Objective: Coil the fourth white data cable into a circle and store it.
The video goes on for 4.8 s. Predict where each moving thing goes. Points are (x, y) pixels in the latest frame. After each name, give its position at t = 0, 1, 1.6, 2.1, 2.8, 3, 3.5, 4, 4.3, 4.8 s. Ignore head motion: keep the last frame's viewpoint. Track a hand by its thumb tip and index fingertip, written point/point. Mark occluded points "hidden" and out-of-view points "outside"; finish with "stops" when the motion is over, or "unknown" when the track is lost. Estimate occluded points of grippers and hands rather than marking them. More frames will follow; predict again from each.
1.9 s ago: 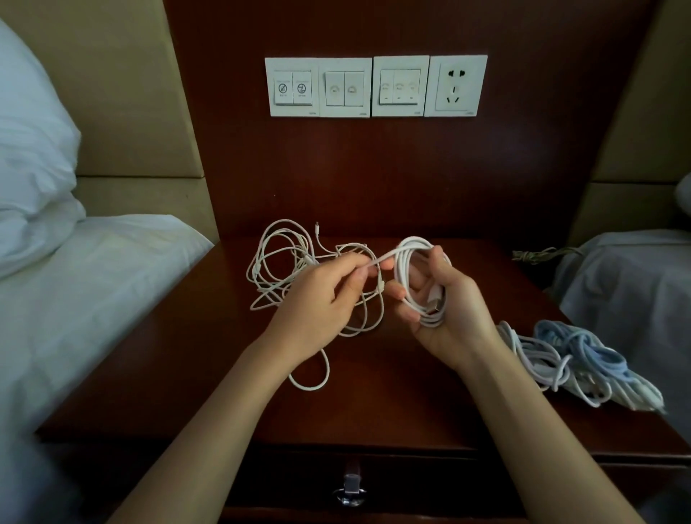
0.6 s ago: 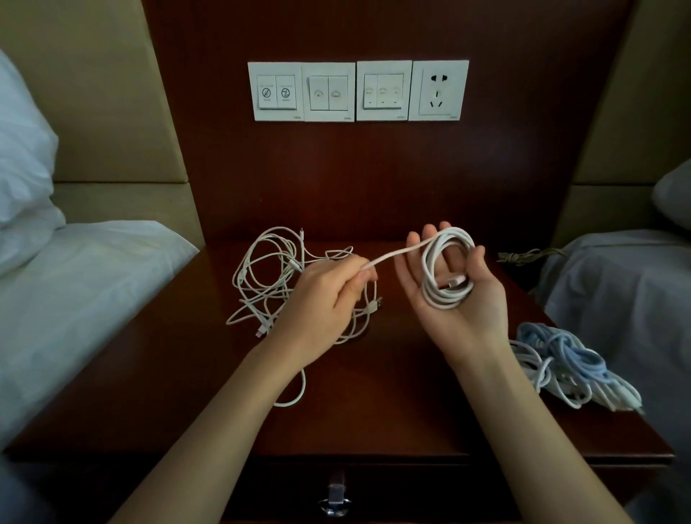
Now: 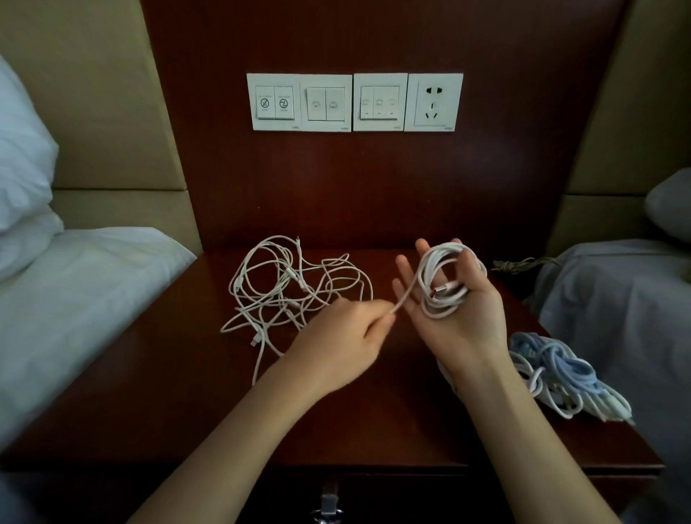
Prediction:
white data cable: (445, 280) (392, 309) (371, 318) (375, 323) (369, 324) (366, 314) (364, 308) (368, 307) (383, 307) (356, 308)
left hand: (397, 316)/(393, 341) (391, 314)/(377, 315) (361, 267)/(358, 284) (351, 267)/(351, 279) (354, 279)/(345, 278) (341, 273)/(339, 274) (331, 280)/(335, 283) (338, 269)/(347, 280) (371, 270)/(366, 275) (333, 257)/(335, 269)
right hand: (455, 250)/(443, 233) (368, 288)/(354, 299) (344, 299)/(339, 317) (375, 258)/(328, 309) (337, 313)/(345, 339) (351, 305)/(351, 316) (384, 273)/(379, 314) (373, 283)/(382, 310) (390, 287)/(396, 304) (355, 292)/(349, 303)

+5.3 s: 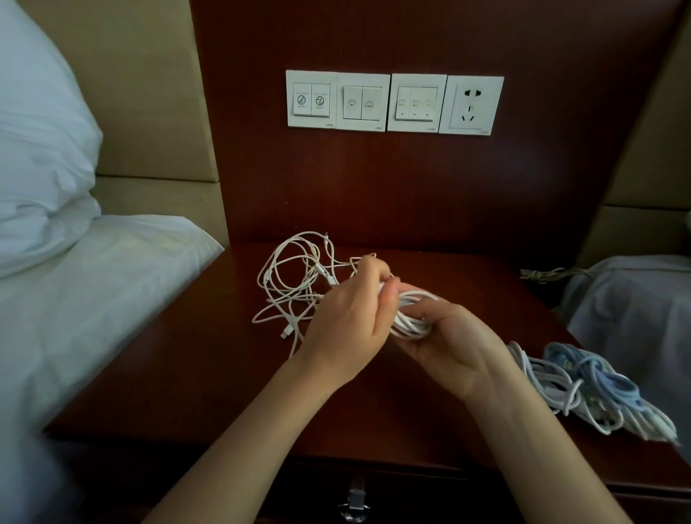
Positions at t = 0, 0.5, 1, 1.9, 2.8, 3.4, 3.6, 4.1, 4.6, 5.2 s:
white data cable: (404, 313) (399, 310) (390, 310) (395, 314) (423, 303) (432, 292) (429, 294) (420, 302) (414, 294) (389, 297)
left hand: (393, 272)/(393, 272) (385, 265)/(384, 270) (359, 273)/(374, 278) (374, 264)/(377, 283) (409, 308)/(420, 290) (433, 314)/(433, 273) (436, 293)/(427, 256) (413, 289)/(412, 262) (377, 265)/(370, 243) (365, 247)/(355, 225)
right hand: (396, 312)/(380, 288) (386, 293)/(378, 297) (386, 285)/(379, 296) (405, 296)/(400, 306) (440, 283)/(433, 294) (442, 271)/(434, 277) (435, 270)/(426, 274) (434, 286)/(424, 288) (410, 295)/(398, 285) (364, 309)/(357, 304)

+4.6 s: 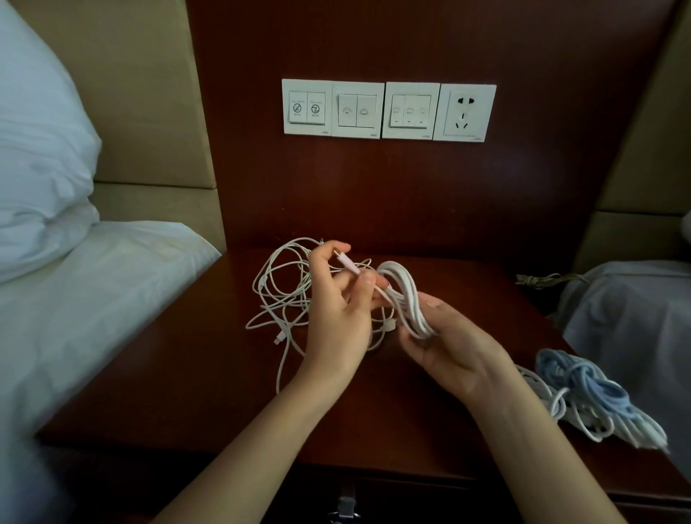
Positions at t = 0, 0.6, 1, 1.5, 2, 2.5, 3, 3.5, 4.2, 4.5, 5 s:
white data cable: (405, 300) (380, 304) (421, 283) (437, 280) (406, 284) (391, 311) (385, 314) (388, 304) (400, 319) (389, 320) (397, 283)
left hand: (369, 271)/(361, 249) (356, 254)/(345, 232) (339, 250)/(330, 232) (349, 297)/(345, 231) (379, 268)/(387, 276) (383, 250)/(376, 291) (377, 259)/(356, 293) (360, 258)/(364, 296) (386, 310)/(372, 311) (374, 278)/(375, 287) (383, 284)/(393, 282)
right hand: (402, 301)/(391, 291) (355, 315)/(349, 311) (406, 280)/(392, 283) (422, 277)/(413, 290) (389, 299)/(387, 323) (368, 334)/(379, 343) (384, 286)/(361, 332) (385, 270)/(381, 312) (402, 299)/(404, 323) (383, 299)/(386, 326) (408, 261)/(398, 283)

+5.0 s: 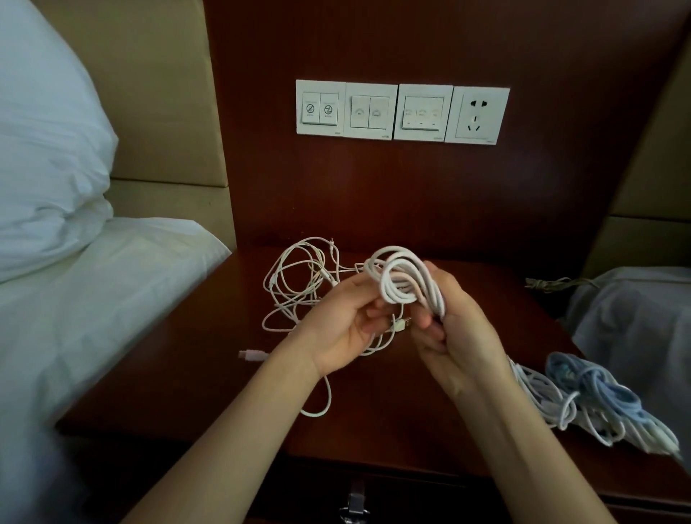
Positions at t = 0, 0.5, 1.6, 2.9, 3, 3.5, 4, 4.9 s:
white data cable: (409, 284) (425, 287) (380, 295) (410, 313) (406, 315) (404, 296) (413, 323) (408, 299)
left hand: (396, 284)/(405, 283) (409, 273)/(424, 297) (371, 275)/(384, 304) (409, 287)/(411, 311) (405, 292)/(394, 326) (424, 295)/(408, 324) (407, 296)/(399, 333) (420, 292)/(396, 334)
right hand: (421, 262)/(411, 283) (440, 270)/(425, 302) (405, 327)/(384, 302) (378, 316)/(371, 285) (377, 317)/(371, 292) (396, 306)/(396, 264) (379, 316)/(371, 282) (390, 311)/(406, 298)

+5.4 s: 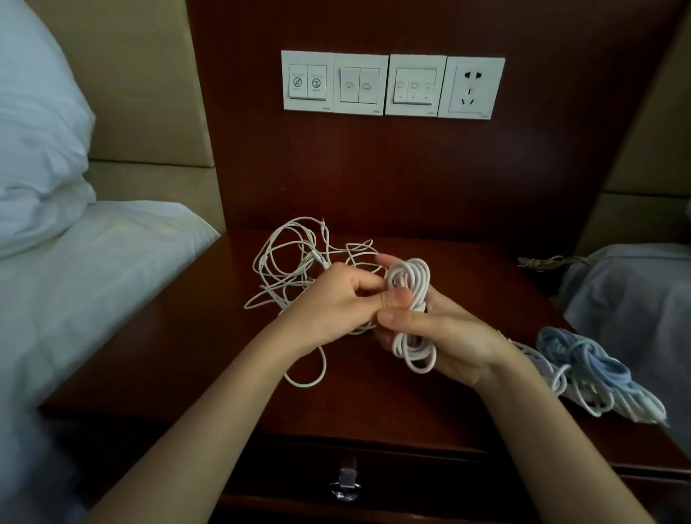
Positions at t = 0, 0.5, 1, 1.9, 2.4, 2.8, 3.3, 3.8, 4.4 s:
white data cable: (412, 311) (421, 292) (409, 264) (390, 298) (395, 300) (408, 298) (395, 299) (405, 304) (399, 301)
left hand: (417, 292)/(410, 310) (392, 280)/(381, 301) (433, 272)/(406, 295) (380, 271)/(380, 288) (347, 263)/(375, 290) (386, 280)/(395, 285) (376, 271)/(394, 280) (365, 260)/(375, 285) (381, 262)/(371, 275)
right hand: (366, 322)/(362, 268) (388, 297)/(379, 273) (396, 271)/(402, 251) (379, 266)/(359, 268) (380, 270)/(372, 280) (393, 268)/(382, 283) (379, 275)/(381, 276) (393, 276)/(392, 279) (388, 274)/(390, 274)

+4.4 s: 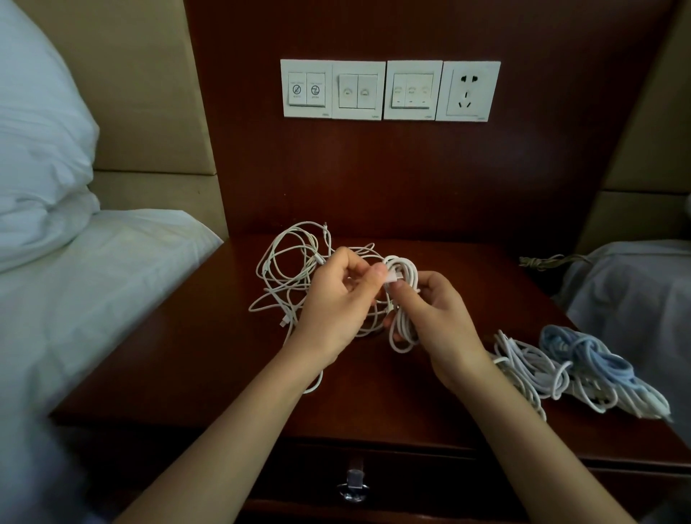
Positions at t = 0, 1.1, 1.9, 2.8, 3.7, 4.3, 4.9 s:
white data cable: (402, 303) (388, 316) (386, 314) (389, 316) (390, 316) (388, 311) (405, 311)
left hand: (383, 265)/(374, 278) (373, 274)/(367, 275) (372, 264)/(363, 269) (381, 267)/(367, 274) (385, 291)/(388, 292) (374, 282)/(386, 273) (381, 286)/(396, 282)
right hand: (390, 276)/(393, 276) (375, 291)/(367, 286) (374, 287)/(360, 282) (386, 283)/(366, 284) (386, 285)/(373, 283) (401, 279)/(368, 283) (416, 277)/(400, 277)

